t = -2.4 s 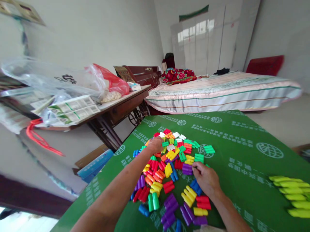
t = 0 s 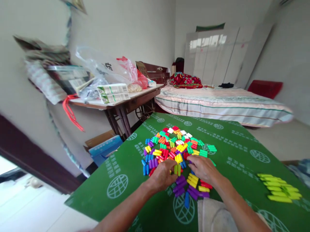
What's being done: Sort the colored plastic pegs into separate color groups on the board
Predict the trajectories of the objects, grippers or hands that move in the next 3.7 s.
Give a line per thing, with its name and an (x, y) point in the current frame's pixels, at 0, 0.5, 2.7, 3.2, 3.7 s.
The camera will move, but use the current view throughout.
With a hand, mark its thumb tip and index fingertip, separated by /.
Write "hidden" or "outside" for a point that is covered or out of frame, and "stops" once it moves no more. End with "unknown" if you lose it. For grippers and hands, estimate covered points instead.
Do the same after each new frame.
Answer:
lime green peg cluster: (177, 169) (175, 195) (276, 188) (275, 191) (275, 191)
left hand: (174, 177)/(178, 173) (174, 200)/(179, 183) unknown
right hand: (191, 166)/(188, 166) (183, 200)/(178, 197) (289, 196)/(281, 190) (277, 196)/(272, 194) (206, 188)/(206, 192)

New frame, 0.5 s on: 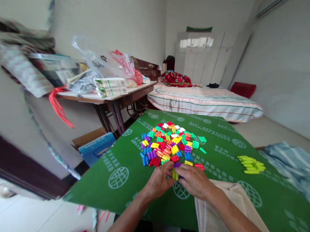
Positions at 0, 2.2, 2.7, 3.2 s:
lime green peg cluster: (175, 175) (248, 164) stops
right hand: (181, 180)/(177, 178) (257, 169)/(252, 166) (249, 169)/(246, 169) (199, 169)/(198, 173)

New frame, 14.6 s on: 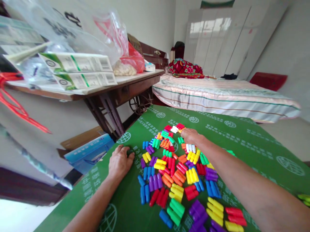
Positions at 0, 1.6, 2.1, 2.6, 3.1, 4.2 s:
right hand: (183, 141)/(183, 139) outside outside (220, 179)/(219, 182) (222, 178)/(218, 177) (214, 177)/(207, 170)

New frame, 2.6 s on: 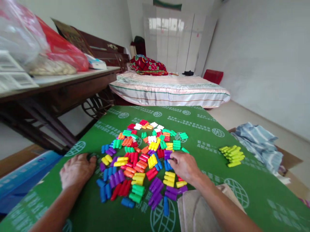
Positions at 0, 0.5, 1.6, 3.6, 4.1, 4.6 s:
purple peg cluster: (168, 155) (168, 155) (167, 157) (215, 135) stops
right hand: (171, 160)/(172, 163) (176, 158)/(174, 159) (170, 160)/(165, 157) (218, 139)/(216, 138) (220, 137)/(218, 136) (219, 136)/(214, 133)

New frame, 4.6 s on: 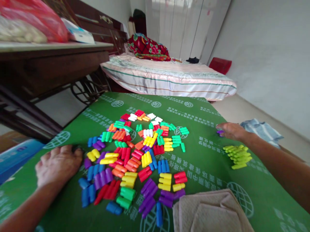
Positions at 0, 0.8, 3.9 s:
purple peg cluster: (220, 132) (220, 139) hidden
right hand: (222, 134)/(217, 130) (151, 196)/(151, 199) unknown

